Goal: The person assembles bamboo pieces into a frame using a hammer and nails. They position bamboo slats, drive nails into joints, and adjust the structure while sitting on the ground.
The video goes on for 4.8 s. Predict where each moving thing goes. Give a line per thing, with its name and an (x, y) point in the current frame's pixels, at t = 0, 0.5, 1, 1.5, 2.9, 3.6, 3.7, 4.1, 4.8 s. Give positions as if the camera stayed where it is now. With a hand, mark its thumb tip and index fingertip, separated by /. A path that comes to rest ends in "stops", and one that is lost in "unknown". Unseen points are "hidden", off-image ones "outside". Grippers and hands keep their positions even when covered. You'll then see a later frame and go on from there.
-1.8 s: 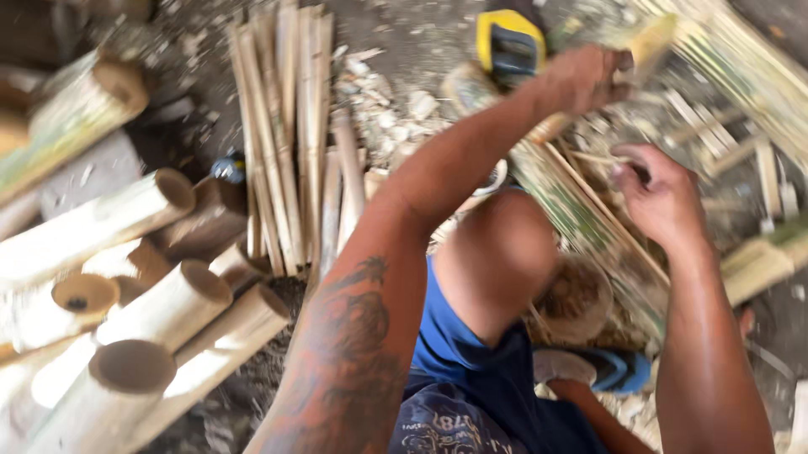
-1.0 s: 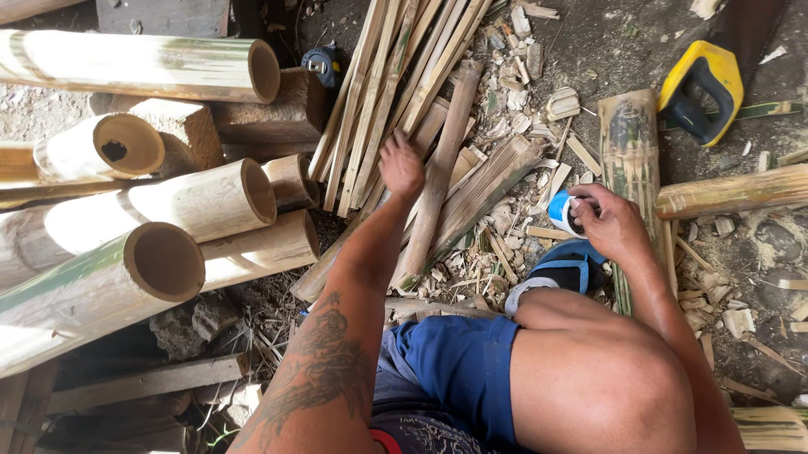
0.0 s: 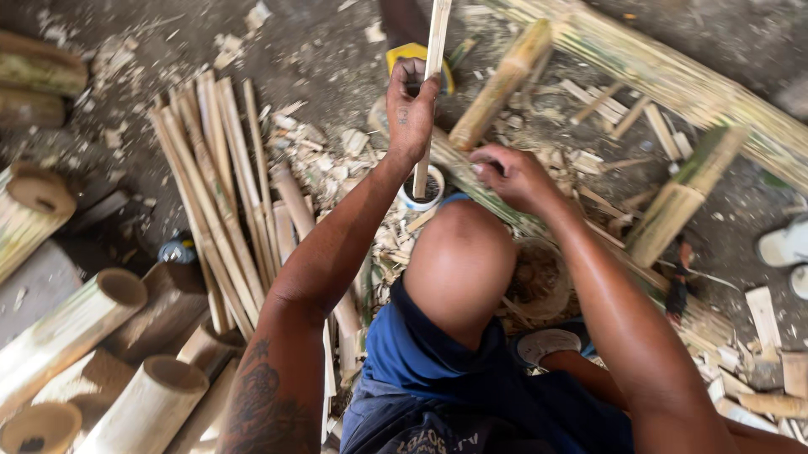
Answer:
yellow-handled hand saw: (409, 44) (409, 44) (409, 44) (409, 44) (409, 44) (409, 44) (409, 44) (409, 44) (414, 18)
thin bamboo slat: (433, 69) (611, 83) (635, 188) (663, 185) (717, 123) (699, 104) (667, 79) outside outside
left hand: (437, 75)/(428, 71) (613, 54)/(609, 53) (675, 142)/(674, 139) (689, 154)/(677, 153) (700, 151)/(707, 130) (686, 120)/(692, 101) (655, 97)/(665, 68) (476, 17)/outside (401, 36)/(406, 9)
right hand: (476, 167)/(474, 158) (579, 154)/(592, 128) (690, 207)/(670, 212) (708, 172)/(714, 172) (692, 174)/(715, 175) (691, 180)/(715, 187) (696, 164)/(725, 166) (468, 103)/(459, 86) (423, 64)/(427, 53)

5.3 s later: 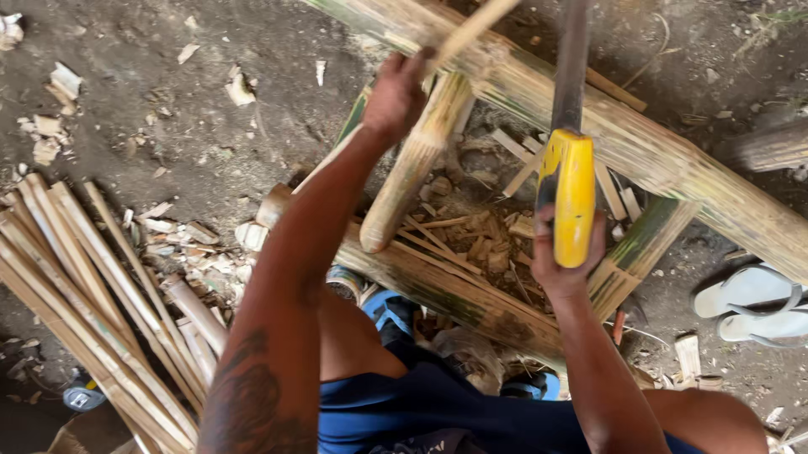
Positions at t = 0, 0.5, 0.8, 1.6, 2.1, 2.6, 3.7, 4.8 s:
yellow-handled hand saw: (568, 126) (570, 148) (582, 179) (579, 168) (567, 146) (585, 193) (537, 115) (549, 160)
thin bamboo slat: (442, 55) (516, 81) (522, 78) (522, 77) (526, 78) (519, 78) (510, 82) (429, 137)
left hand: (422, 84)/(443, 60) (505, 94)/(514, 75) (494, 91)/(513, 74) (495, 109)/(509, 81) (509, 93)/(500, 81) (510, 95)/(493, 83) (508, 93)/(498, 78) (507, 87)/(484, 95)
right hand: (549, 229)/(569, 205) (580, 209)/(592, 211) (596, 242)/(607, 240) (588, 229)/(590, 221) (580, 218)/(584, 209) (598, 258)/(598, 242) (554, 189)/(557, 187) (561, 220)/(569, 220)

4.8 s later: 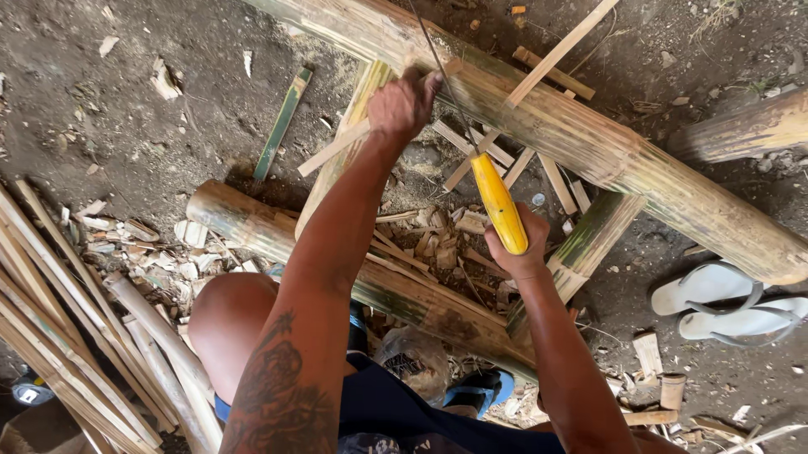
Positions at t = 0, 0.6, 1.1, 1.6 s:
yellow-handled hand saw: (477, 154) (471, 121) (457, 85) (500, 166)
thin bamboo slat: (362, 130) (361, 131) (364, 133) (368, 88)
left hand: (438, 75)/(421, 84) (439, 81)/(419, 88) (434, 81)/(417, 87) (312, 84)/(313, 76)
right hand: (491, 217)/(499, 217) (493, 205)/(495, 205) (481, 173)/(487, 173) (505, 243)/(510, 237)

